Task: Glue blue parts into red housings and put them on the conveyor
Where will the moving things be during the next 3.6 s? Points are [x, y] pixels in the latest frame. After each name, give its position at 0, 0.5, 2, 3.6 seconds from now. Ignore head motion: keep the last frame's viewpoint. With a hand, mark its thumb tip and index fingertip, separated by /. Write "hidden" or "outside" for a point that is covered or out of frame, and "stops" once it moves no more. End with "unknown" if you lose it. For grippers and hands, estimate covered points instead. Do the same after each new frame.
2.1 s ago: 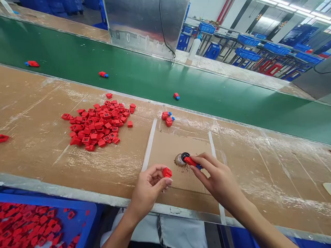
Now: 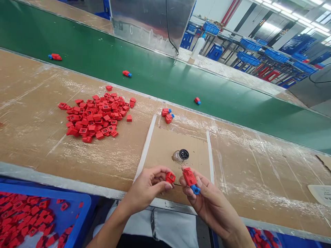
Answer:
red housing with blue tip: [190, 179] [194, 157] [188, 159] [174, 181]
left hand: [174, 185]/[174, 179] [173, 184]/[173, 178] [174, 184]/[172, 179] [171, 184]/[173, 187]
right hand: [195, 178]/[184, 172] [197, 160]/[194, 155] [190, 163]/[187, 157] [178, 186]/[171, 186]

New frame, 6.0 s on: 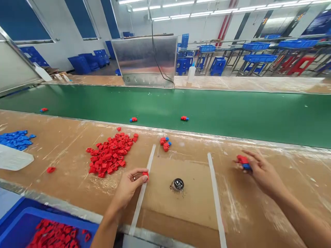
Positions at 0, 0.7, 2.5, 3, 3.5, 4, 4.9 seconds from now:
red housing with blue tip: [244, 163] [216, 143] hidden hidden hidden hidden hidden
red housing with blue tip: [134, 119] [134, 119] [217, 158] [278, 186] [289, 189] [307, 197] [308, 201]
small red square cap: [145, 175] [134, 178] [131, 179] hidden hidden hidden hidden
white glue bottle with blue nozzle: [13, 158] hidden [47, 171] [154, 197] [158, 186] [161, 187] [164, 183]
left hand: [149, 175]/[149, 171] [137, 179]/[140, 175] [82, 184]/[79, 164] [139, 204]/[144, 189] [140, 192]/[144, 179] [144, 193]/[144, 178] [147, 189]/[149, 173]
right hand: [245, 154]/[242, 150] [213, 145]/[214, 137] [217, 152]/[218, 151] [251, 172]/[249, 168] [254, 173]/[252, 169] [263, 174]/[261, 171] [251, 175]/[250, 171]

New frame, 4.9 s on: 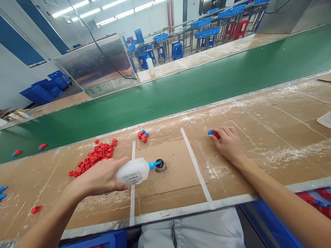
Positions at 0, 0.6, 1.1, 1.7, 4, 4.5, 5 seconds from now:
red housing with blue tip: [214, 134] [209, 138] [208, 140] [208, 140] [222, 162] [225, 155] [223, 147]
small red square cap: [120, 183] [120, 183] [120, 183] [120, 183] [120, 183] [123, 182] [129, 181]
white glue bottle with blue nozzle: [134, 172] [133, 169] [132, 169] [131, 171] outside hidden hidden
left hand: [127, 185]/[127, 171] [127, 183]/[125, 170] [125, 183]/[127, 169] [123, 185]/[123, 174] outside [123, 177]/[128, 174] [132, 184]/[130, 179]
right hand: [210, 135]/[211, 132] [206, 139]/[205, 136] [203, 141]/[203, 138] [204, 140]/[203, 139] [219, 167]/[224, 161] [225, 159]/[225, 154] [222, 150]/[221, 147]

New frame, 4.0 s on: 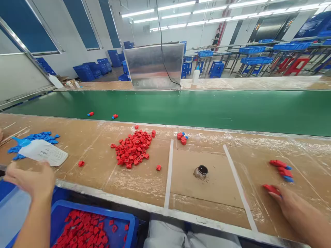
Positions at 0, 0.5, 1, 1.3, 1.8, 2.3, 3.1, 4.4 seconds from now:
red housing with blue tip: [272, 189] [279, 184] [285, 175] [237, 171] [217, 170] [216, 170] [215, 170] [213, 166]
small red square cap: [159, 167] [153, 170] [160, 173] [188, 184] [192, 187] [196, 189] stops
left hand: [54, 158]/[41, 156] [164, 162]/[164, 162] [173, 171]/[169, 167] [192, 181]/[190, 174] [196, 186]/[193, 178] [197, 189]/[196, 180] stops
right hand: [269, 193]/[270, 190] [279, 188]/[276, 183] [283, 176]/[279, 173] [239, 175]/[234, 170] [218, 173]/[214, 167] [216, 173]/[213, 167] [215, 173]/[212, 167] [214, 169]/[211, 163]

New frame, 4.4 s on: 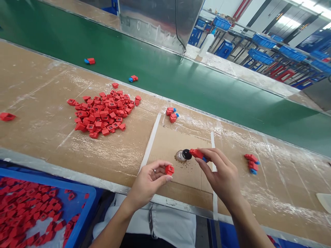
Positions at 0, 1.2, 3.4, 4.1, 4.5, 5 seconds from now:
red housing with blue tip: [198, 154] [183, 174] hidden hidden hidden hidden
red housing with blue tip: [133, 79] [133, 79] [133, 79] [191, 93] [240, 149] [240, 163]
small red square cap: hidden hidden hidden [116, 140] [133, 149] [150, 154]
left hand: [173, 177]/[173, 167] [176, 181]/[179, 171] [104, 129]/[104, 129] [118, 142]/[119, 141] [136, 153]/[135, 151] [150, 148]/[152, 147]
right hand: [198, 158]/[197, 151] [184, 178]/[181, 173] unknown

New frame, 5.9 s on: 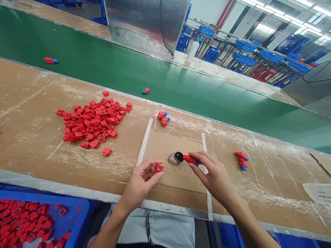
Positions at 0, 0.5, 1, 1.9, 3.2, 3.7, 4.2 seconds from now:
red housing with blue tip: [191, 160] [189, 161] [188, 162] [185, 161] [162, 186] [161, 187] [168, 192]
small red square cap: [159, 169] [160, 173] [161, 175] [160, 175] [164, 181] [161, 185] [161, 184]
left hand: [163, 173]/[163, 165] [164, 179]/[164, 173] [166, 182]/[165, 174] [165, 181]/[164, 178] [167, 189]/[172, 181] [164, 190]/[169, 192] [166, 191]/[169, 187]
right hand: [191, 163]/[187, 156] [190, 163]/[186, 157] [189, 164]/[187, 157] [188, 164]/[186, 157] [173, 186]/[169, 179] [172, 187]/[167, 190] [173, 189]/[168, 192]

